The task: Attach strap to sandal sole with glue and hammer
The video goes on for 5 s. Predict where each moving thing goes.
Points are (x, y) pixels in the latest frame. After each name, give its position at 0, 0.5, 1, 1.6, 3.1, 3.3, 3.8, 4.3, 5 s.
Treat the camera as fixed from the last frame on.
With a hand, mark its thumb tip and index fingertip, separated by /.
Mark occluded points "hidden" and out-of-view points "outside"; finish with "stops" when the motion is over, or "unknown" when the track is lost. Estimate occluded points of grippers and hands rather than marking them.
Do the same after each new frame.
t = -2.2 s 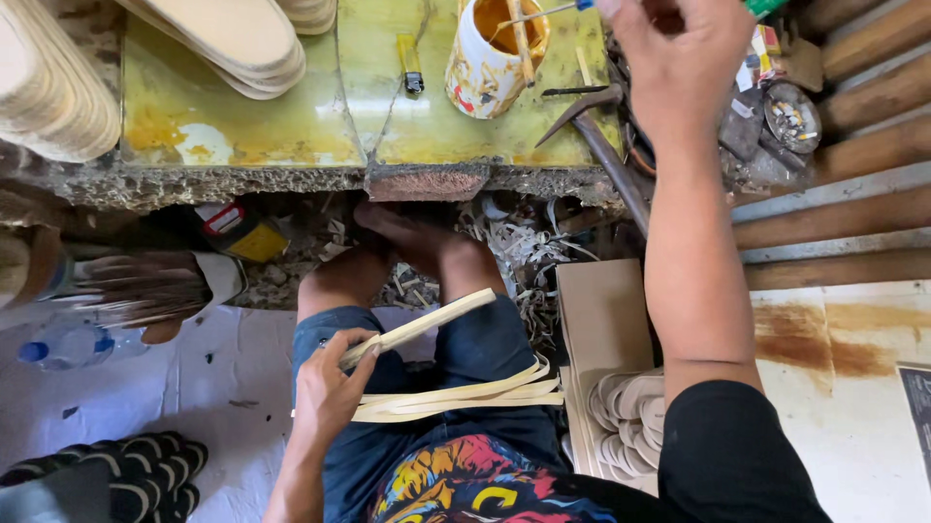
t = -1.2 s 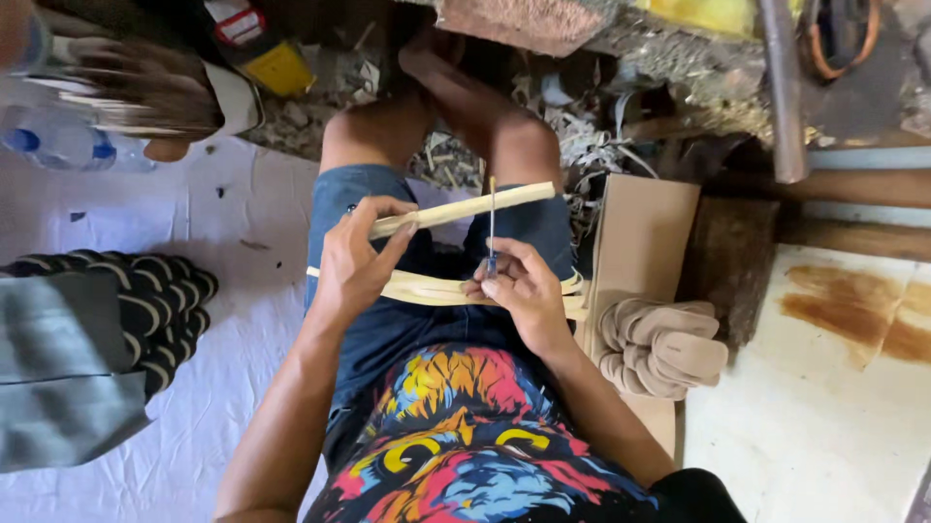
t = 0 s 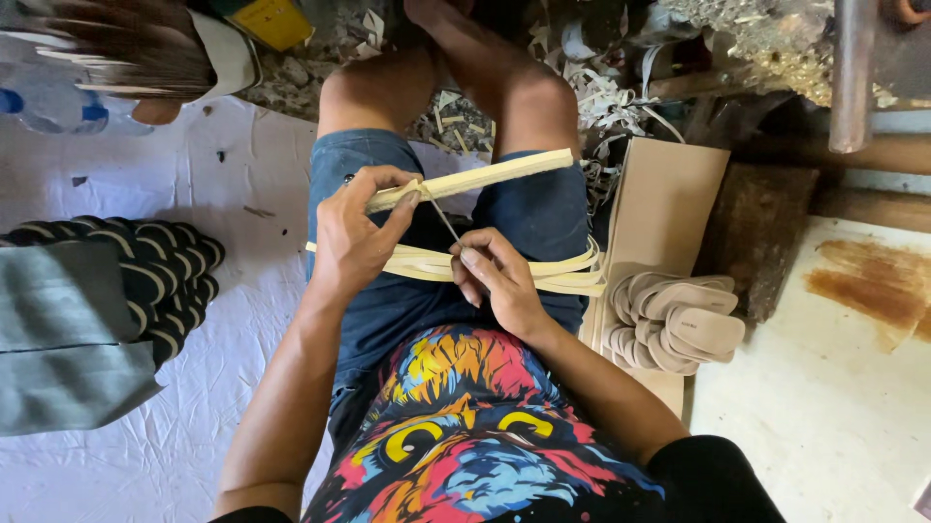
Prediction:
beige sandal sole with cream edge strip: (465, 180) (467, 182) (469, 178) (467, 180) (466, 177) (466, 178) (464, 181) (428, 176) (416, 195)
small blue-handled screwdriver: (449, 230) (478, 201) (454, 237) (441, 244) (443, 240) (445, 239) (560, 205) hidden hidden
left hand: (416, 194)/(408, 181) (417, 197)/(409, 184) (419, 195)/(411, 181) (417, 197)/(409, 184) (413, 196)/(407, 186) (415, 195)/(408, 186) (424, 212)/(414, 183) (380, 231)/(367, 209) (464, 258)/(464, 227)
right hand: (468, 252)/(454, 249) (495, 226)/(480, 218) (461, 257)/(451, 253) (448, 265)/(440, 262) (451, 267)/(444, 260) (452, 265)/(446, 258) (538, 241)/(527, 230) unknown

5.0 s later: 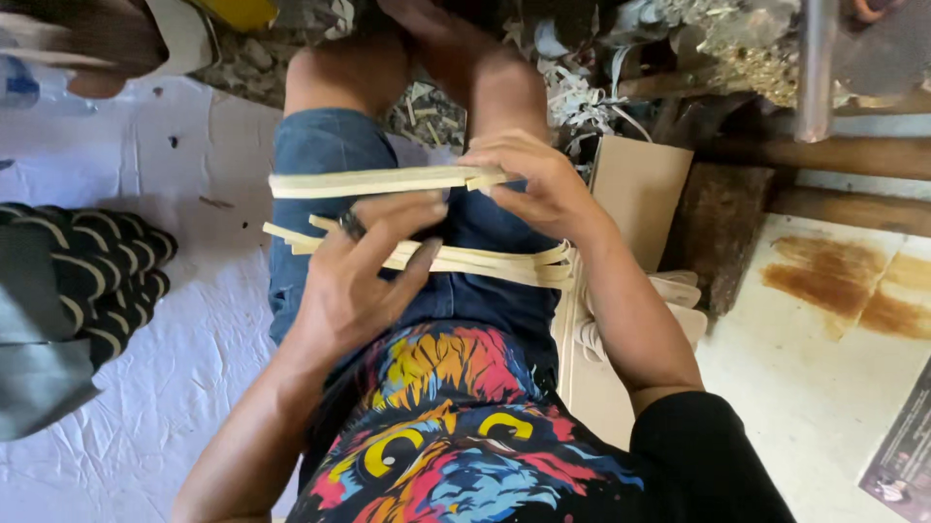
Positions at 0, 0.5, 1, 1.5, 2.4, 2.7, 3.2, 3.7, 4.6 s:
left hand: (447, 244)/(449, 211) (461, 181)/(455, 179) (460, 177)/(460, 178) (462, 179)/(459, 181) (459, 178)/(461, 183) (460, 179)/(460, 183) (462, 181)/(461, 185) (470, 188)/(462, 181) (473, 192)/(471, 183)
right hand: (475, 184)/(462, 160) (475, 187)/(480, 182) (487, 176)/(484, 187) (487, 175)/(486, 190) (487, 178)/(486, 184) (491, 181)/(485, 188) (483, 179)/(486, 184) (494, 188)/(501, 164) (473, 199)/(488, 184)

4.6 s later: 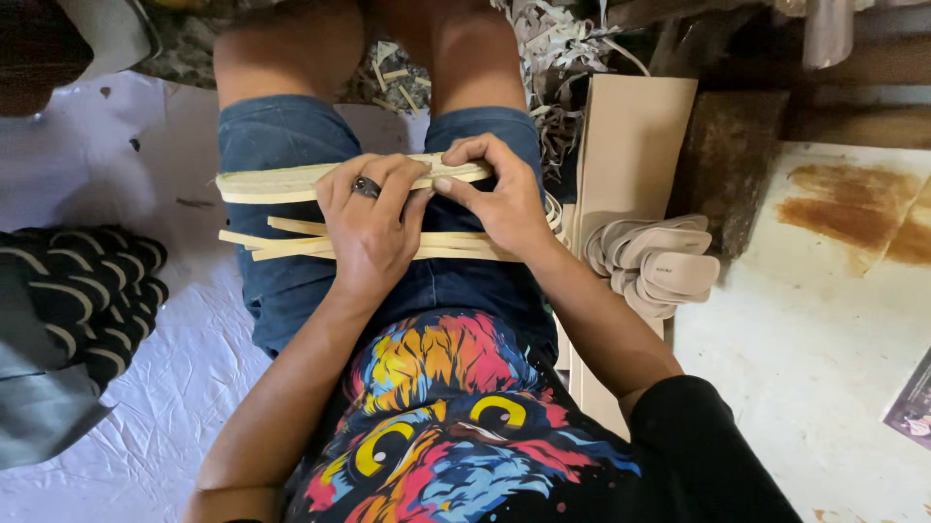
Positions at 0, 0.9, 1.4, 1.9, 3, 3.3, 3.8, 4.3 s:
beige sandal sole with cream edge strip: (355, 179) (361, 181) (361, 182) (359, 184) (381, 166) (380, 149) (383, 142) (384, 154)
cobbler's hammer: (829, 20) (829, 20) (829, 20) (829, 20) (829, 20) (663, 143) (537, 237) (558, 246)
left hand: (429, 178)/(425, 167) (439, 183)/(431, 166) (428, 183)/(429, 165) (428, 187)/(430, 167) (441, 174)/(431, 147) (440, 159)/(432, 137) stops
right hand: (437, 181)/(451, 161) (462, 179)/(452, 164) (444, 171)/(443, 161) (442, 191)/(445, 163) (598, 102)/(601, 78) (662, 81)/(644, 79) (514, 210)/(507, 178) (526, 216)/(533, 204)

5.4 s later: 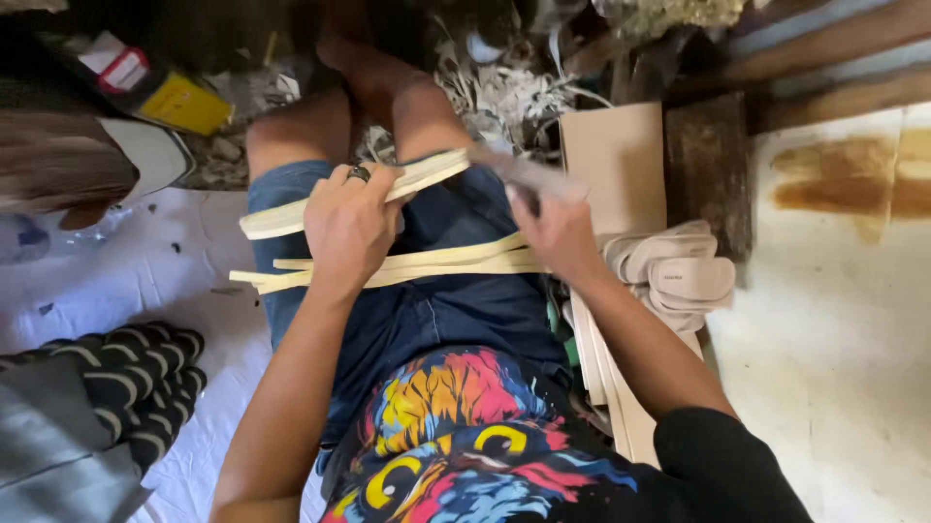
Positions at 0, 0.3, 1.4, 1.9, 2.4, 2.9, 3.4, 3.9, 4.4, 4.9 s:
beige sandal sole with cream edge strip: (358, 195) (365, 182) (330, 227) (291, 213) (271, 186) (355, 102) (452, 99) (375, 139) (358, 199) (394, 193)
cobbler's hammer: (531, 186) (582, 154) (494, 214) (447, 206) (421, 149) (419, 157) (475, 152) (492, 157) (417, 172) (476, 198)
bundle of cream strips: (413, 264) (413, 264) (413, 264) (413, 264) (477, 256) (531, 249) (436, 244) (403, 319) (410, 324) (410, 324)
left hand: (407, 182)/(389, 170) (417, 185)/(404, 171) (338, 246)/(324, 233) (261, 235)/(226, 208) (200, 287)/(112, 231) (427, 244)/(416, 222) (410, 236)/(412, 231) (214, 408)/(200, 382) (373, 210)/(342, 199) (366, 212)/(343, 212)
right hand: (499, 184)/(518, 168) (543, 173)/(546, 159) (486, 233)/(498, 220) (420, 223)/(420, 208) (373, 196)/(395, 140) (389, 159)/(398, 134) (467, 129)/(465, 98) (459, 186)/(477, 135) (409, 190)/(420, 153) (467, 226)/(491, 214)

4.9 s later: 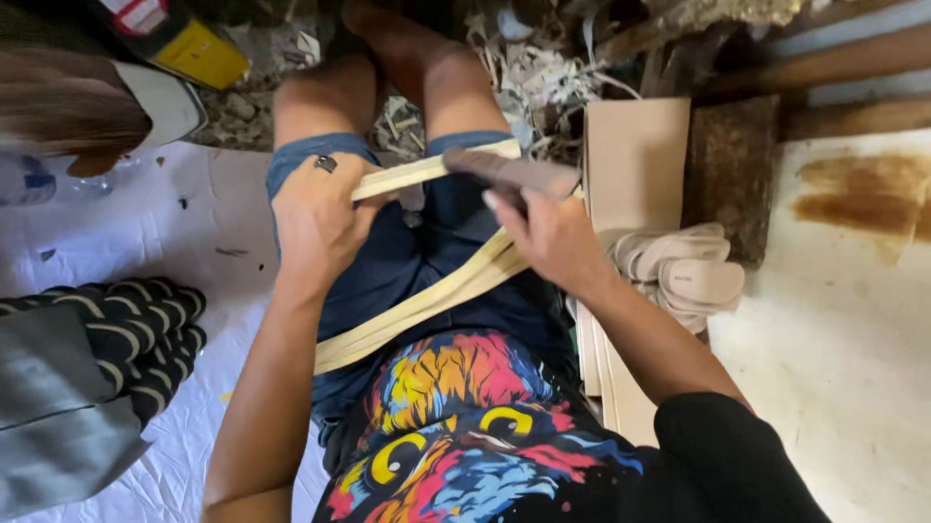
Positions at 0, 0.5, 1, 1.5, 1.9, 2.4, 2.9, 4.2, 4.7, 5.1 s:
beige sandal sole with cream edge strip: (422, 170) (421, 171) (432, 183) (374, 219) (353, 227) (331, 203) (400, 182) (404, 183) (408, 174) (397, 167)
cobbler's hammer: (512, 183) (631, 150) (549, 139) (698, 176) (517, 183) (441, 158) (536, 204) (525, 166) (548, 185) (530, 184)
left hand: (392, 187)/(368, 185) (391, 191)/(358, 193) (387, 224)/(367, 189) (413, 232)/(398, 200) (386, 231)/(369, 200) (324, 218)/(282, 186) (341, 209)/(332, 187) (342, 209)/(334, 188) (340, 211)/(336, 191) (454, 173)/(454, 142)
right hand: (494, 210)/(519, 200) (604, 166)/(594, 164) (500, 173)/(536, 129) (557, 192)/(558, 240) (475, 211)/(484, 204) (386, 194)/(422, 142) (425, 185)/(436, 171) (500, 180)/(518, 178) (523, 183)/(536, 189) (524, 184)/(526, 172)

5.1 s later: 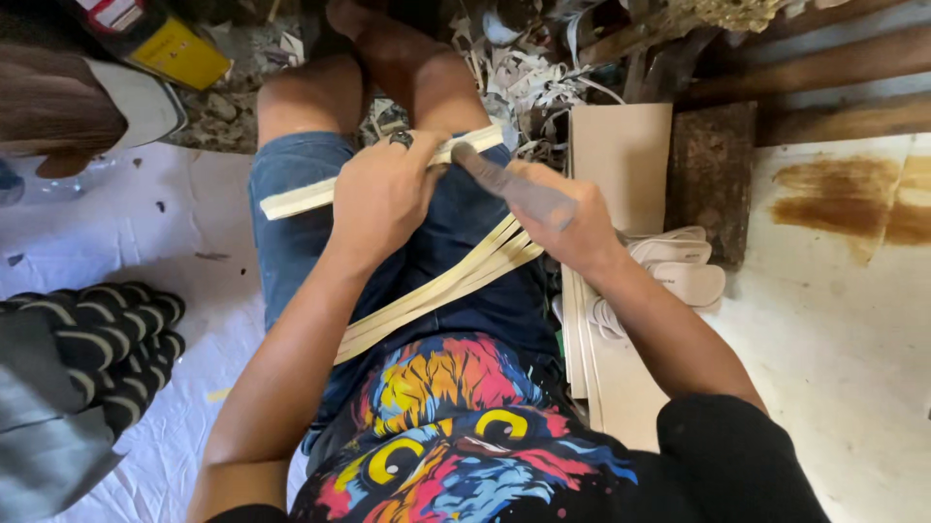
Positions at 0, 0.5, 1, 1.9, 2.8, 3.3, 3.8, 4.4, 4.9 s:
beige sandal sole with cream edge strip: (381, 171) (378, 177) (378, 174) (380, 165) (327, 170) (320, 45) hidden hidden hidden
cobbler's hammer: (515, 189) (488, 199) (496, 187) outside outside stops
bundle of cream strips: (425, 298) (425, 298) (425, 298) (425, 298) (425, 298) (425, 298) (407, 308) (396, 168) (362, 297)
left hand: (439, 178)/(439, 147) (436, 171)/(432, 152) (435, 174)/(433, 151) (338, 168)/(300, 112) (380, 199)/(351, 135) (382, 240)/(349, 159) (426, 314)/(421, 289) (343, 287)/(356, 251) (210, 258)/(179, 231)
right hand: (509, 189)/(511, 177) (511, 195)/(487, 174) (505, 186)/(490, 180) outside (395, 278)/(401, 189) (405, 192)/(440, 126) unknown

